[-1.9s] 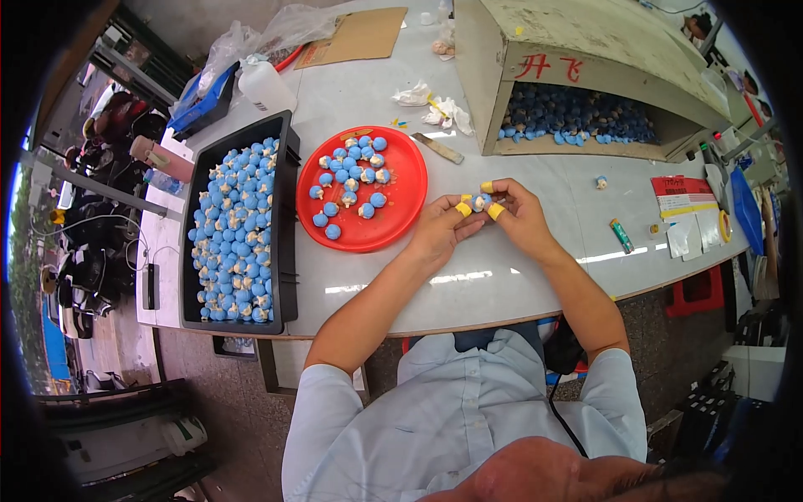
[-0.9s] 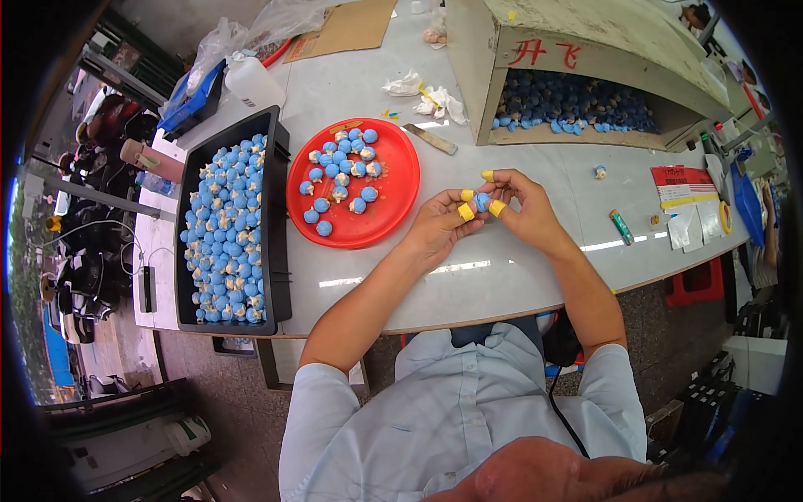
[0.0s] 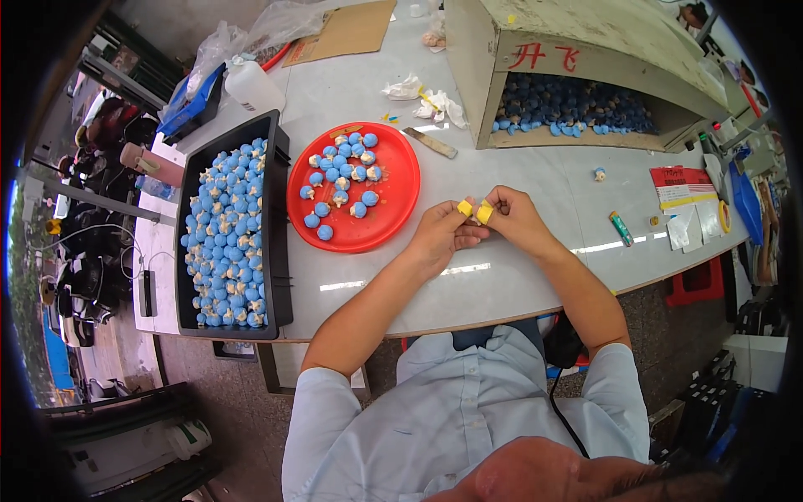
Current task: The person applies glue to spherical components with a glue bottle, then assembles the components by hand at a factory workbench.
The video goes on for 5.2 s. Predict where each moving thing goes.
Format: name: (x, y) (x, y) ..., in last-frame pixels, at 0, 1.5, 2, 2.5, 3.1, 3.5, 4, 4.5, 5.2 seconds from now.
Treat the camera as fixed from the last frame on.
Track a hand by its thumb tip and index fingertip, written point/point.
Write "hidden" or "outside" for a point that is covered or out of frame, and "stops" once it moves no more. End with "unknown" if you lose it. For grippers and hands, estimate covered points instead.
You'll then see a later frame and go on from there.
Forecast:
left hand: (471, 200)/(476, 210) (472, 207)/(472, 215) (466, 198)/(465, 203) (467, 201)/(466, 199) (469, 217)/(467, 210) (465, 216)/(465, 207) stops
right hand: (479, 207)/(483, 212) (482, 202)/(487, 213) (485, 193)/(485, 198) (485, 204)/(477, 196) (485, 217)/(478, 210) (482, 214)/(475, 207) stops

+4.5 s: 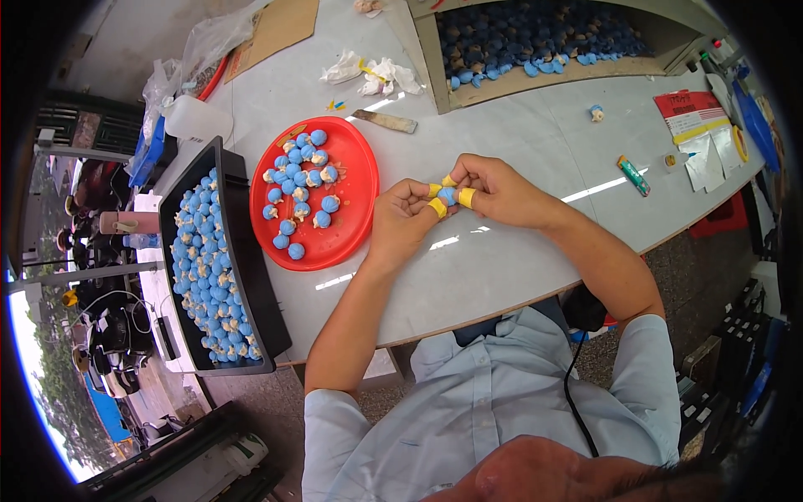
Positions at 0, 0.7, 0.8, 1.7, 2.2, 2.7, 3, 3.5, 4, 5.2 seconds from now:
blue and cream doll head: (447, 196) (443, 193) (444, 193) (426, 174) (376, 171) (330, 169) stops
blue and cream doll head: hidden hidden hidden hidden hidden hidden hidden (490, 76) (462, 193) (461, 199)
glue bottle with blue nozzle: (669, 162) (669, 162) (669, 162) (669, 162) (669, 162) (669, 162) (669, 162) (669, 162) (669, 162) (505, 177)
left hand: (439, 201)/(440, 190) (435, 197)/(436, 185) (436, 198)/(437, 185) (416, 177)/(422, 170) (337, 177)/(350, 153) (381, 170)/(401, 154) (390, 171)/(409, 155) (399, 170)/(417, 157) (459, 190)/(466, 179) (456, 201)/(459, 188)
right hand: (463, 195)/(454, 188) (457, 191)/(449, 186) (457, 193)/(450, 187) (462, 173)/(450, 159) (483, 133)/(476, 123) (495, 85)/(486, 65) (494, 85)/(484, 65) (497, 84)/(490, 65) (474, 202)/(467, 168) (494, 189)/(493, 162)

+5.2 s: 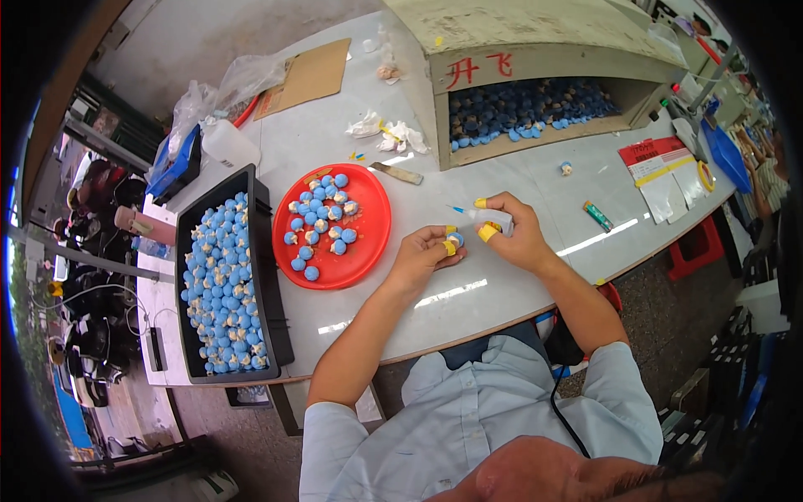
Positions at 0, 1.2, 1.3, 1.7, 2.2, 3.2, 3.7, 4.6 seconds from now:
glue bottle with blue nozzle: (492, 220) (489, 248) (490, 249) (490, 250) (491, 249) (506, 215) (639, 204) (631, 203)
right hand: (483, 228)/(483, 207) (481, 249)/(484, 237) (481, 249)/(484, 237) (480, 250)/(484, 238) (480, 250)/(485, 237) (501, 222)/(505, 202) (625, 190)/(632, 189) (486, 147)/(481, 129)

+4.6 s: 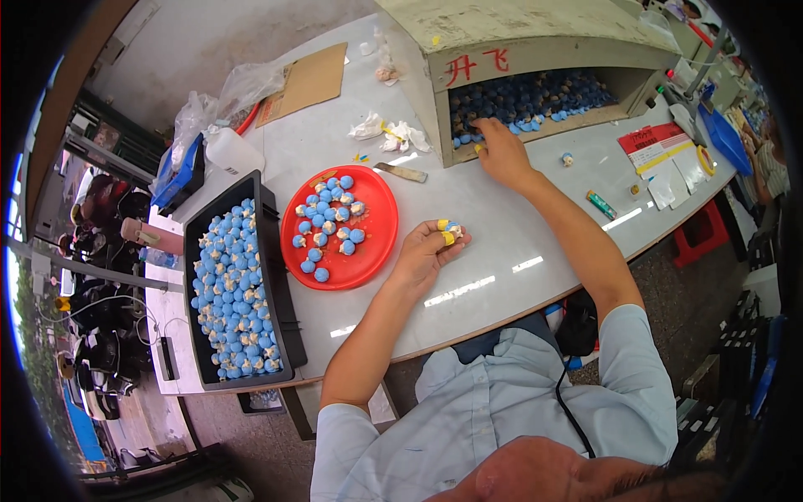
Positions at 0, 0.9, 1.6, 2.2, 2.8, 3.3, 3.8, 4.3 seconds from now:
blue and cream doll head: (454, 232) (441, 216) (441, 218) (448, 216) (454, 219) stops
left hand: (452, 230)/(452, 224) (437, 219)/(438, 212) (437, 218)/(438, 214) (438, 218)/(441, 213) (445, 221)/(448, 214) stops
right hand: (487, 143)/(481, 125) (463, 210)/(451, 195) (460, 221)/(456, 203) (464, 214)/(460, 200) (470, 219)/(460, 208) stops

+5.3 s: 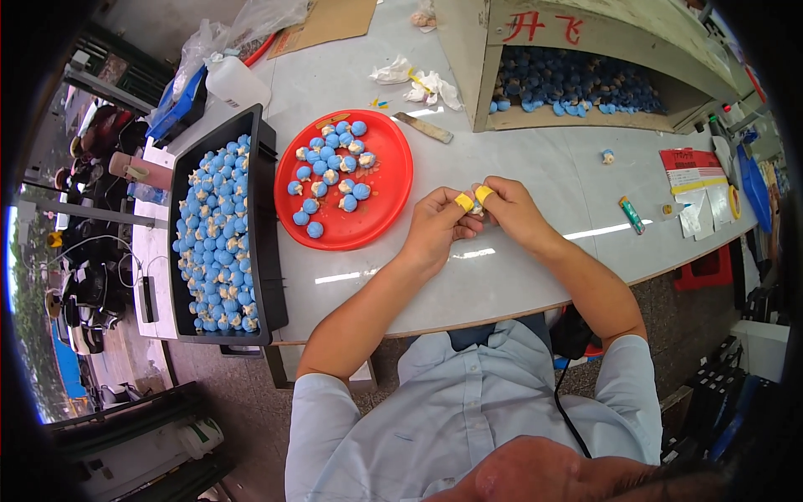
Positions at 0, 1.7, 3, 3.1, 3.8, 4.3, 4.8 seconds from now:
blue and cream doll head: (477, 208) (473, 192) stops
left hand: (467, 194)/(469, 201) (464, 189)/(462, 184) (466, 201)/(463, 189) stops
right hand: (477, 190)/(482, 207) (485, 191)/(479, 185) (485, 196)/(476, 186) stops

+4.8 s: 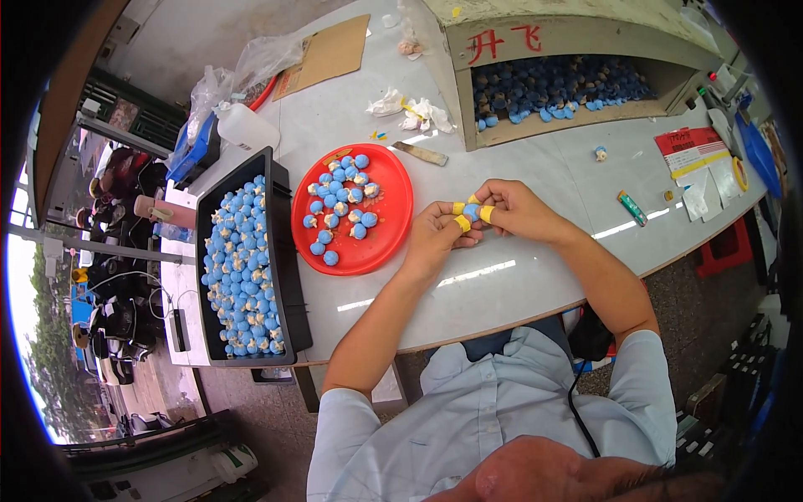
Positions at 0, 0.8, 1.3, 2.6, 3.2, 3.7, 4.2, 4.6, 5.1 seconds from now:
blue and cream doll head: (472, 212) (391, 188) (370, 190) stops
glue bottle with blue nozzle: (668, 196) (668, 196) (668, 196) (668, 191) (510, 196) (518, 224) (514, 227) (512, 232) (511, 236)
left hand: (464, 213)/(465, 208) (388, 192)/(408, 178) (408, 192)/(430, 181) (477, 234)/(477, 216) (475, 226)/(477, 211) (478, 230)/(480, 218) (478, 231)/(481, 220) (474, 228)/(476, 218) (473, 225)/(473, 218)
right hand: (482, 212)/(475, 208) (505, 166)/(497, 155) (500, 129)/(498, 110) (664, 194)/(685, 194) (504, 205)/(503, 184) (509, 225)/(512, 212) (505, 230)/(507, 216) (505, 233)/(509, 222) (504, 237)/(507, 225)

